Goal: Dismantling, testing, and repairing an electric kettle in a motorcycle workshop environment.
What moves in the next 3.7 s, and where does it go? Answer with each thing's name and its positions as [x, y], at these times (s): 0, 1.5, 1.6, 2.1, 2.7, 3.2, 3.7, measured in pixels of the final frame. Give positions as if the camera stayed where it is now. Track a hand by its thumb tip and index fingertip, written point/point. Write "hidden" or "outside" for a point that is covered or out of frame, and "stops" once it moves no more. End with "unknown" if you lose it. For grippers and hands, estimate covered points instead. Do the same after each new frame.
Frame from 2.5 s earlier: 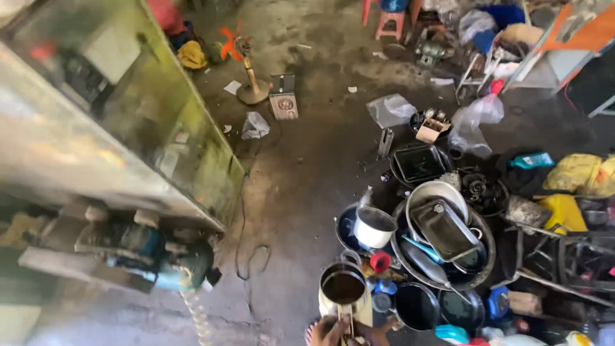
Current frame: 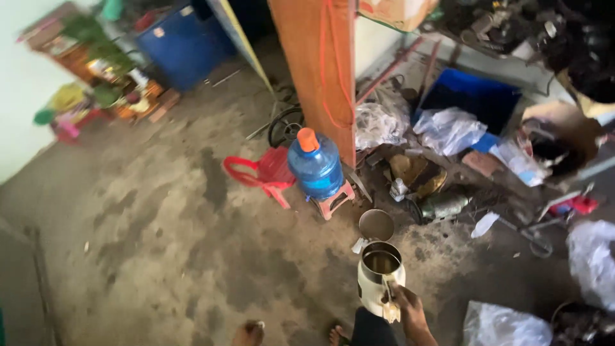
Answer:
cream electric kettle: [381, 279] [313, 214] [313, 212] [313, 207] stops
left hand: [258, 309]/[261, 312] [299, 201]/[302, 197] [298, 203]/[301, 199] [299, 201]/[302, 195] [296, 202]/[299, 195] [299, 200]/[302, 194] [302, 195]/[304, 190]
right hand: [398, 283]/[388, 291] [304, 219]/[308, 222] [303, 217]/[306, 219] [302, 210]/[304, 213] [301, 211]/[304, 213] stops

